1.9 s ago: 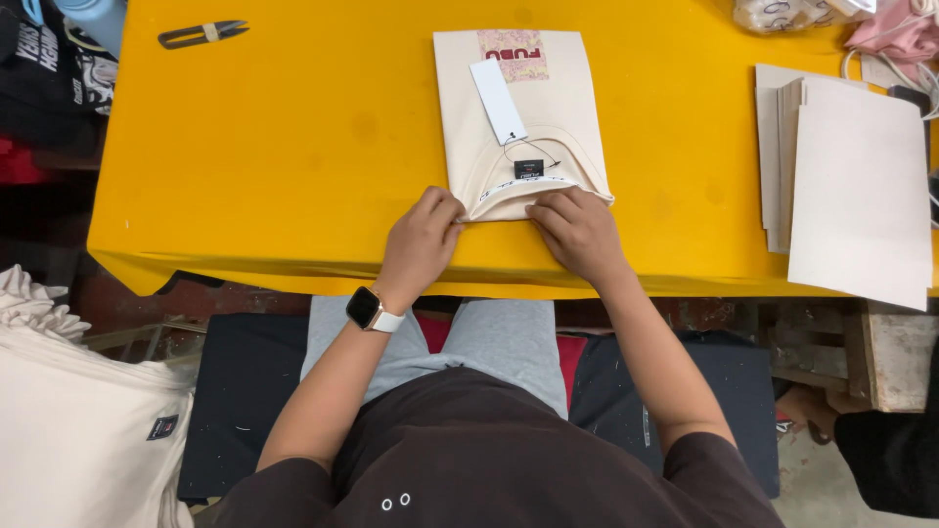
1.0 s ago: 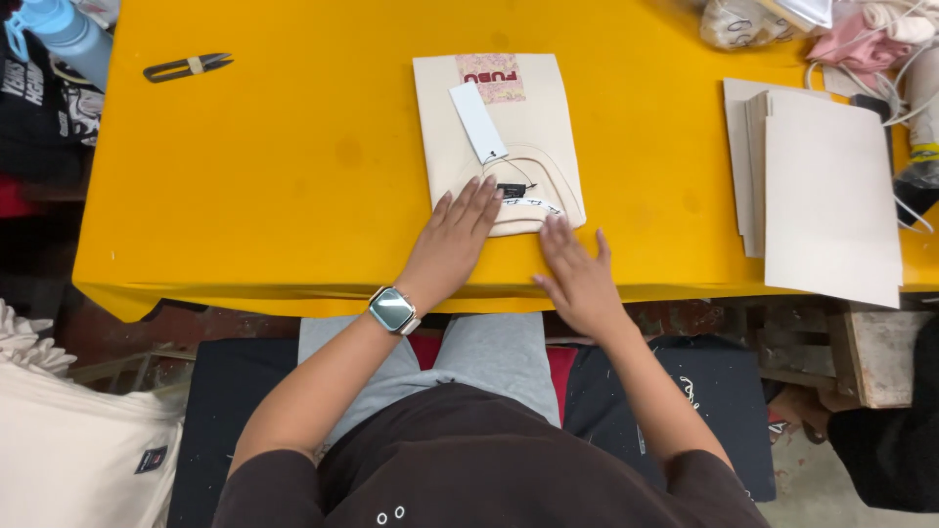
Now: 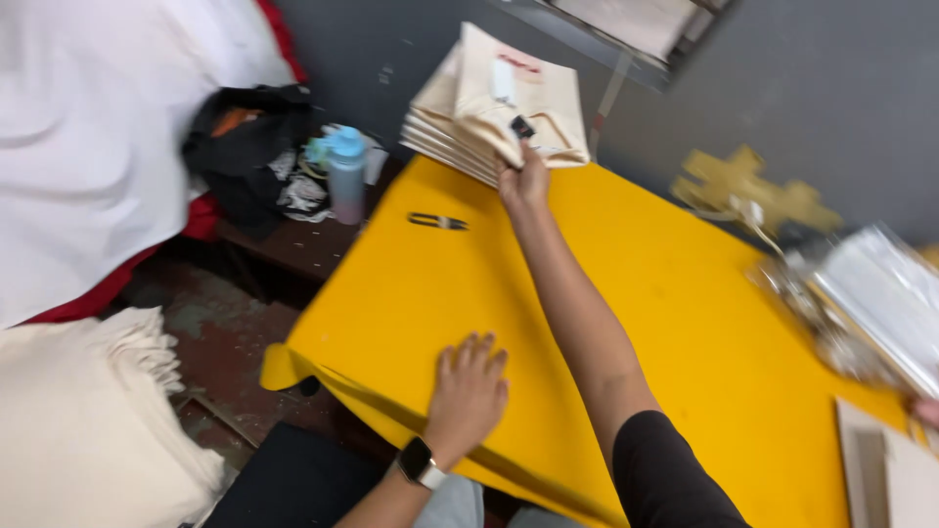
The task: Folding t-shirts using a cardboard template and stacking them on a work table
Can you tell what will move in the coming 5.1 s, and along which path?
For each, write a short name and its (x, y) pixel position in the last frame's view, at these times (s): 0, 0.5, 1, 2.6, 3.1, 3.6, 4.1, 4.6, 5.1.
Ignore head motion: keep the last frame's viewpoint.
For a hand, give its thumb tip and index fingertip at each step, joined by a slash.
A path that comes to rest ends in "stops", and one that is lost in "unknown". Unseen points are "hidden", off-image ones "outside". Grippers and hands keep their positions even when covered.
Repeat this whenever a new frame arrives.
folded cream t-shirt: (519, 100) (493, 116) stops
cream t-shirt with hang tags: (88, 433) (88, 433) (42, 496) outside (519, 313) (592, 379) (597, 367) (644, 400) (639, 401)
left hand: (504, 380)/(501, 348) (434, 407)/(441, 392) outside unknown
right hand: (524, 139)/(528, 134) (440, 191)/(437, 193) (207, 500)/(236, 470) (474, 491)/(445, 458) (763, 524)/outside outside outside outside (574, 336)/(569, 311)

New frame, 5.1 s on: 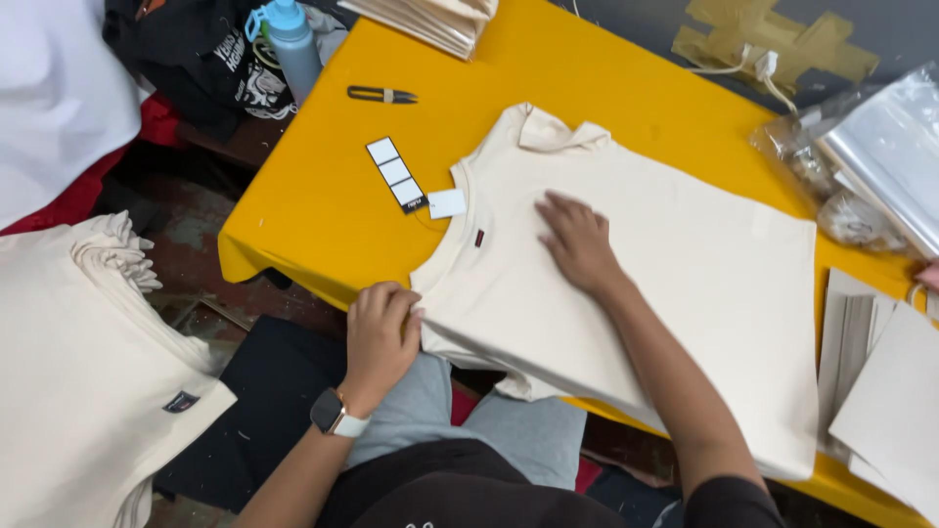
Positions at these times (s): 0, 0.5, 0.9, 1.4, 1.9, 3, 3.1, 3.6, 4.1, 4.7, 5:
cream t-shirt with hang tags: (616, 293) (601, 268) (603, 270) (605, 258) (609, 261) (604, 266) (593, 275) (603, 273) (605, 256) (624, 276) (621, 267)
black thread snips: (383, 95) (383, 95) (383, 95) (433, 122) (448, 144) (376, 105) stops
left hand: (418, 310)/(413, 297) (476, 167)/(470, 156) (449, 122)/(443, 112) (433, 130)/(431, 116) (454, 144)/(449, 139) (514, 100)/(498, 95) (538, 84)/(514, 85) (583, 54)/(573, 26) (495, 141)/(497, 113) (435, 331)/(408, 323) (431, 340)/(410, 329)
right hand: (547, 229)/(544, 203) (566, 100)/(590, 86) (562, 91)/(583, 74) (474, 156)/(468, 150) (473, 155)/(472, 152) (669, 106)/(663, 114) (709, 138)/(701, 143) (801, 205)/(819, 199) (726, 380)/(748, 353) (798, 495)/(808, 498) (681, 364)/(689, 342)

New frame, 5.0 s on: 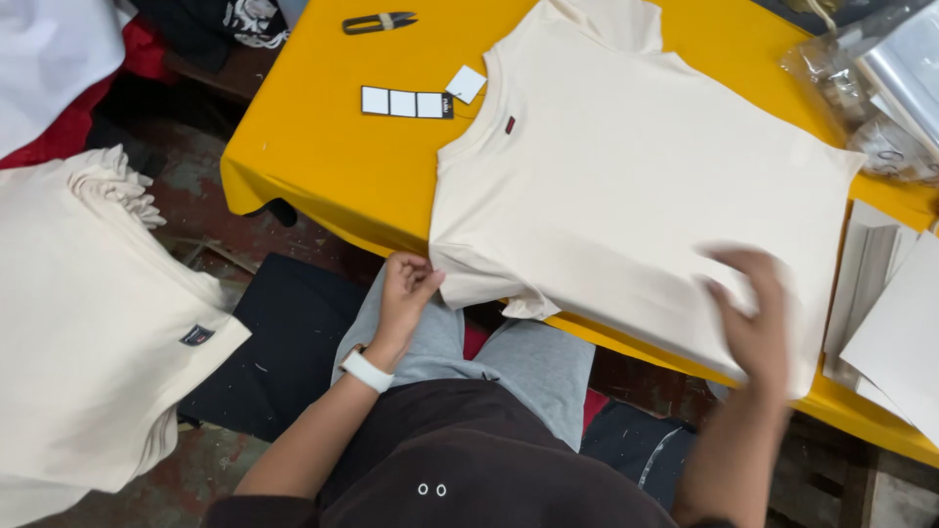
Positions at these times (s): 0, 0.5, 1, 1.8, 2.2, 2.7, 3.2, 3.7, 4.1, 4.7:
cream t-shirt with hang tags: (638, 198) (624, 185) (627, 188) (631, 210) (632, 207) (629, 193) (626, 196) stops
cardboard template sheet: (901, 330) (901, 330) (901, 330) (901, 330) (901, 330) (901, 330) (901, 330) (922, 328) outside (588, 205)
left hand: (442, 273)/(421, 263) (448, 268)/(428, 263) (426, 264)/(410, 258) (428, 198)/(411, 191) (489, 68)/(479, 65) (481, 43)/(478, 22) (519, 67)/(514, 36) (538, 48)/(535, 9) (638, 221)/(652, 197) (529, 233)/(510, 203)
right hand: (698, 292)/(708, 269) (435, 184)/(435, 179) (520, 304)/(525, 290) (731, 314)/(752, 288) (637, 209)/(637, 178) (564, 15)/outside outside (797, 283)/(880, 280) (904, 348)/(892, 342) (644, 181)/(652, 153)

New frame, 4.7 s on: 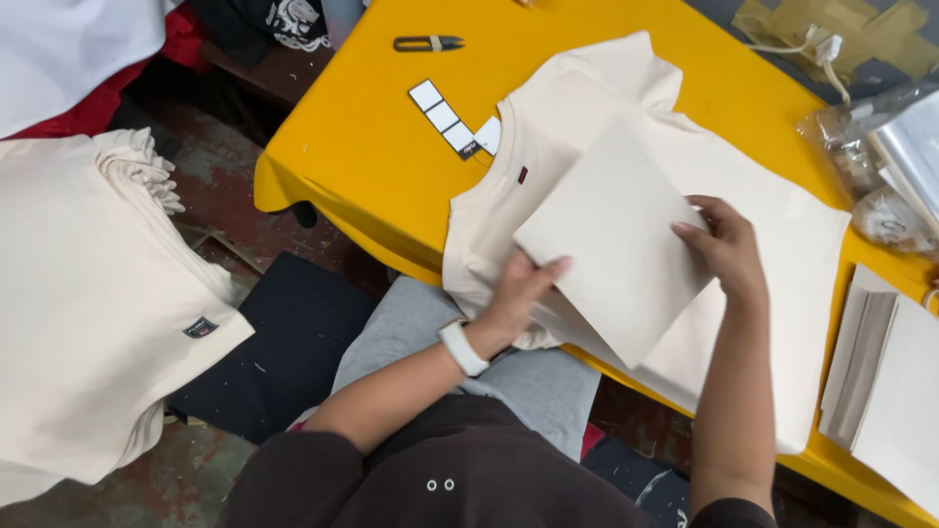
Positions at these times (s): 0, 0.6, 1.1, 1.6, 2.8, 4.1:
cream t-shirt with hang tags: (653, 249) (653, 249) (653, 249) (653, 249) (663, 235) (655, 214)
cardboard template sheet: (619, 242) (563, 199) (556, 188) (578, 158) stops
left hand: (571, 264)/(551, 232) (493, 230)/(482, 201) (489, 193)/(468, 192) (463, 247)/(441, 247) (537, 318)/(529, 318) (556, 150)/(539, 155)
right hand: (677, 225)/(688, 200) (604, 173)/(609, 146) (535, 265)/(528, 202) (529, 267)/(523, 205) (536, 260)/(523, 207) (843, 345)/(841, 333)

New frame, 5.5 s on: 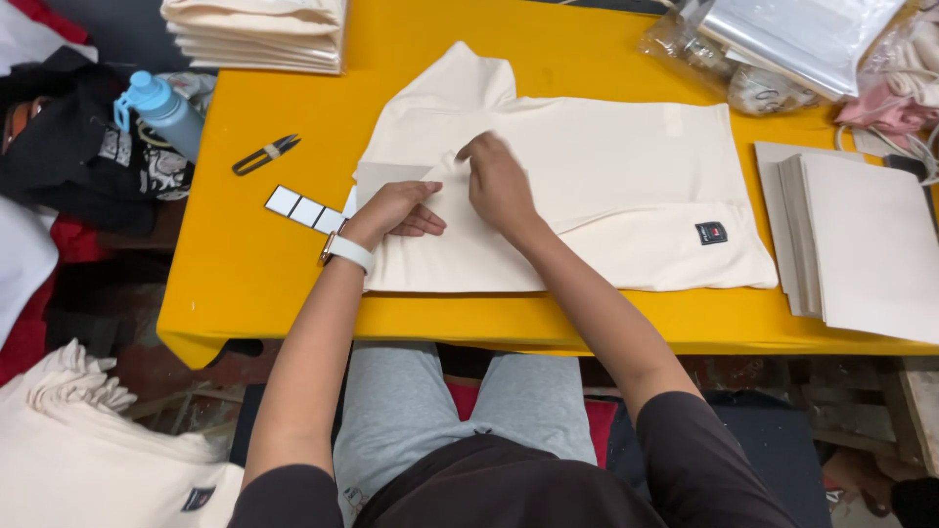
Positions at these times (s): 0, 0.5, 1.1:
left hand: (434, 183)/(442, 184) (354, 280)/(309, 251) (443, 219)/(435, 182)
right hand: (476, 172)/(459, 164) (456, 200)/(442, 184) (454, 203)/(442, 179)

